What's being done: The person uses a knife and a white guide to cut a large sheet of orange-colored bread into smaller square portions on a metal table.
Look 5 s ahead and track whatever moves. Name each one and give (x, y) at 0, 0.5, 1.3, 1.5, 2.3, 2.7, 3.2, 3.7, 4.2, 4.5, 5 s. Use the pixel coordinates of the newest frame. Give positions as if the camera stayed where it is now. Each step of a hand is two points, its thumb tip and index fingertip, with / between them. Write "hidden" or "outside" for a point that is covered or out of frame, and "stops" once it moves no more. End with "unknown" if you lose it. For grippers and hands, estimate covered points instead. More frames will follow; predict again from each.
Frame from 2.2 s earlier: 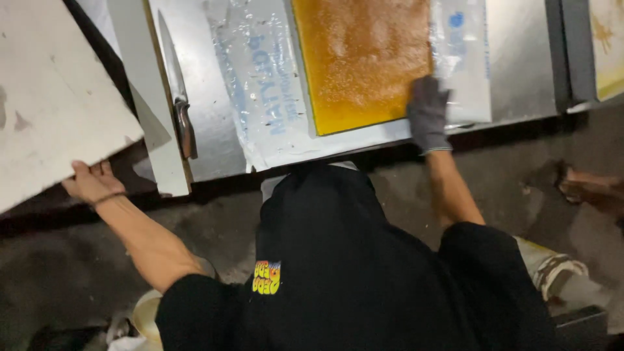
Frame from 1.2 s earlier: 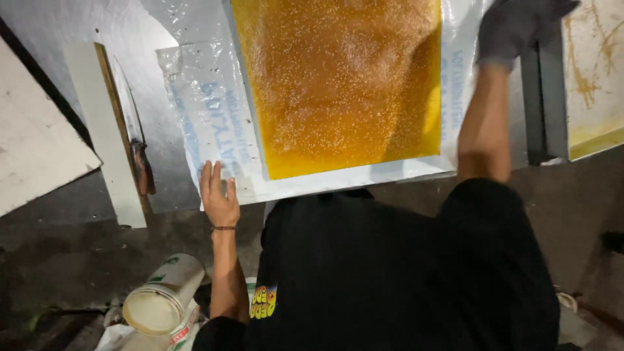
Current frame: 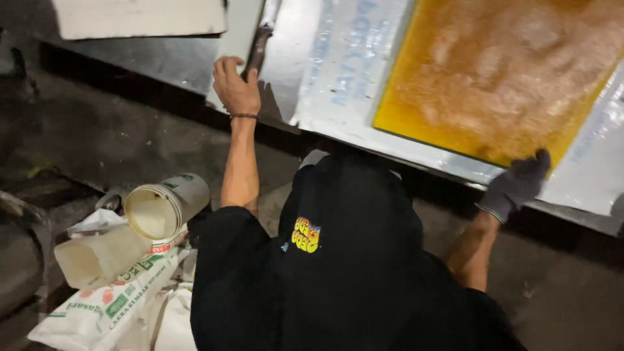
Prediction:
long knife: (263, 34) (251, 27) (383, 162) (407, 152) (447, 117) (444, 112) (436, 114) (435, 121) (422, 113) (438, 106) outside
long white guide strip: (237, 39) (233, 38) (253, 67) (257, 73) (416, 57) (414, 48) (411, 53) (390, 95) (378, 94) (387, 79) outside
left hand: (258, 73)/(242, 66) (262, 85)/(227, 47) (266, 51)/(243, 29) (254, 36)/(252, 30) (438, 64)/(411, 28) (435, 62)/(409, 26) (434, 58)/(408, 23) (365, 126)/(376, 118) (363, 141)/(370, 125) (366, 126)/(366, 102) (398, 61)/outside
right hand: (522, 162)/(540, 150) (264, 68)/(275, 43) (369, 192)/(365, 191) (378, 190)/(380, 192) (397, 134)/(404, 139) (398, 133)/(405, 142) (394, 134)/(402, 141) (397, 140)/(404, 147) (387, 134)/(396, 139) (402, 137)/(412, 133) (419, 38)/(444, 17)

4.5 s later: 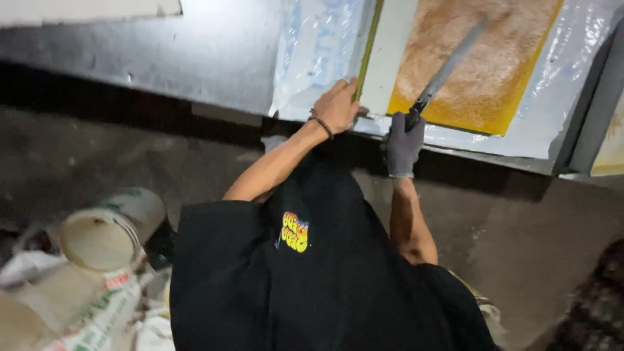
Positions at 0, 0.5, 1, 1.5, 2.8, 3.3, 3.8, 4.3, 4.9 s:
long knife: (444, 74) outside outside outside (399, 9) (380, 54) (375, 77) (357, 119) (398, 48)
long white guide strip: (390, 47) outside outside outside outside outside (355, 5) (352, 23) (375, 8)
left hand: (358, 103)/(356, 77) (386, 32)/outside (378, 34)/outside (365, 15)/outside (368, 19)/outside (359, 13)/outside (362, 8)/outside outside outside
right hand: (396, 112)/(405, 107) (409, 6)/outside outside outside (386, 42)/(397, 23) (371, 84)/(381, 67) (364, 110)/(374, 94) (344, 157)/(356, 139) (358, 84)/(365, 91)

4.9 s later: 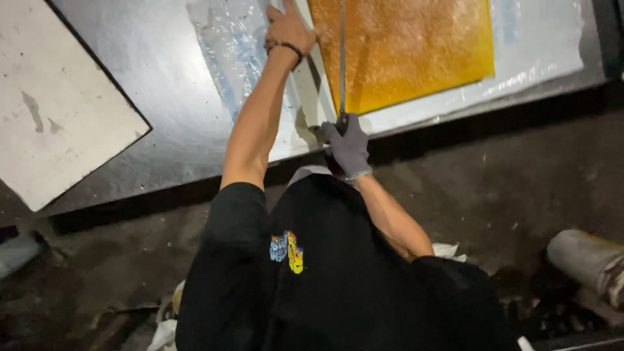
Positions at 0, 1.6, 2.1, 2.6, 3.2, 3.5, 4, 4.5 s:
long knife: (343, 73) (366, 56) (368, 53) (350, 30) outside outside outside (300, 8)
long white guide strip: (307, 54) (319, 61) (321, 67) (305, 45) (287, 20) (285, 17) (286, 22) (287, 31)
left hand: (321, 29)/outside (332, 48)/(308, 11) unknown
right hand: (326, 125)/(340, 123) (332, 110)/(346, 107) (337, 104)/(349, 101) (343, 93)/(355, 73) (296, 10)/outside (296, 3)/outside (301, 23)/(304, 0) (303, 38)/(305, 19)

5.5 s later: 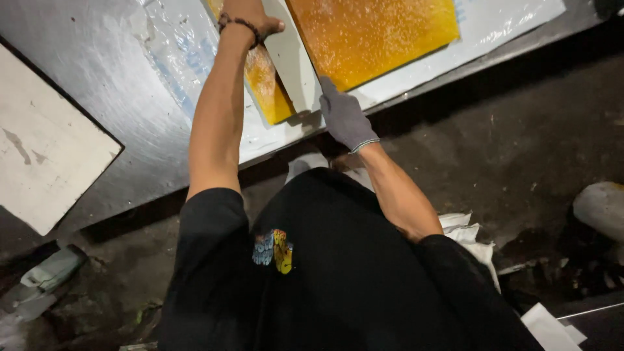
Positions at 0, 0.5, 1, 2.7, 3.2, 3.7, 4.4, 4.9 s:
long knife: (314, 70) (333, 112) (337, 152) (333, 32) (332, 31) (327, 25) outside outside
long white guide strip: (285, 44) (282, 43) (271, 51) (287, 21) (292, 52) (281, 39) (267, 20) (263, 18)
left hand: (283, 25)/(259, 6) (275, 17)/(259, 20) (282, 26)/(263, 20) outside unknown
right hand: (326, 106)/(328, 88) (338, 138)/(340, 116) (349, 189)/(350, 168) (312, 100)/(324, 96) (314, 96)/(326, 91) (327, 92)/(335, 77) (266, 5)/outside outside

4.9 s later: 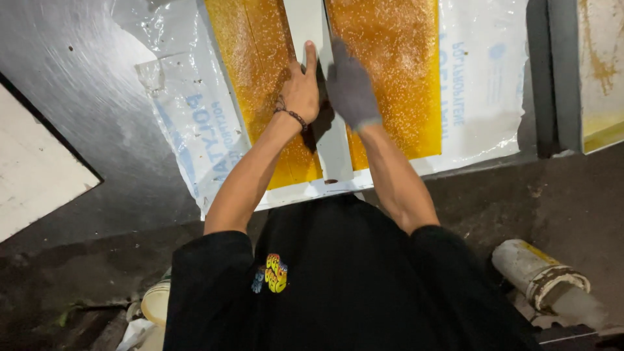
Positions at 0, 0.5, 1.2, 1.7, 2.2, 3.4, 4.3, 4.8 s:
long knife: (330, 33) (331, 37) (340, 83) (346, 119) (357, 164) (403, 121) (406, 113) (405, 109)
long white guide strip: (318, 76) (317, 75) (317, 71) (316, 85) (315, 90) (341, 88) (351, 87) (351, 110)
left hand: (306, 92)/(308, 40) (304, 86)/(306, 32) (319, 79)/(298, 13) (316, 76)/(301, 29) (314, 69)/(295, 60) (355, 55)/(317, 14) (370, 53)/(339, 31) unknown
right hand: (334, 69)/(339, 36) (336, 76)/(339, 48) (342, 115)/(347, 90) (347, 151)/(352, 128) (358, 189)/(362, 167) (358, 166)/(367, 165) (363, 160)/(373, 161) (364, 157)/(374, 158)

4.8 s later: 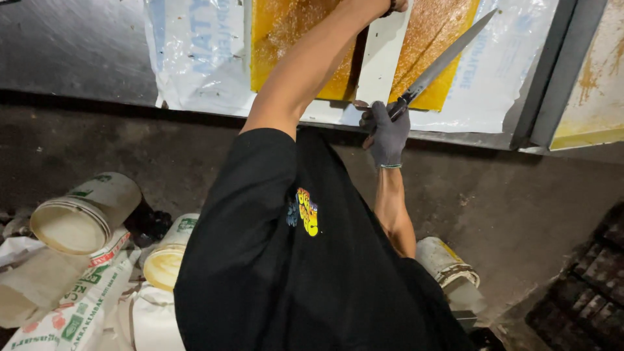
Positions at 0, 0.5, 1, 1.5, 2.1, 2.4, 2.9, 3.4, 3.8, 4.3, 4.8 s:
long knife: (439, 65) (440, 46) outside outside outside (415, 3) (388, 78) (385, 90) (374, 107) (359, 143) (421, 84)
long white guide strip: (384, 47) (379, 48) (385, 10) outside (372, 7) (366, 18) (353, 32) (354, 33) (345, 32) (336, 26) (392, 39)
right hand: (376, 103)/(385, 107) (406, 93)/(412, 86) outside (418, 0)/outside (411, 13)/outside (401, 41)/(407, 26) (381, 99)/(389, 80) (375, 122)/(383, 104) (365, 139)/(373, 123) (350, 180)/(358, 162) (383, 121)/(389, 125)

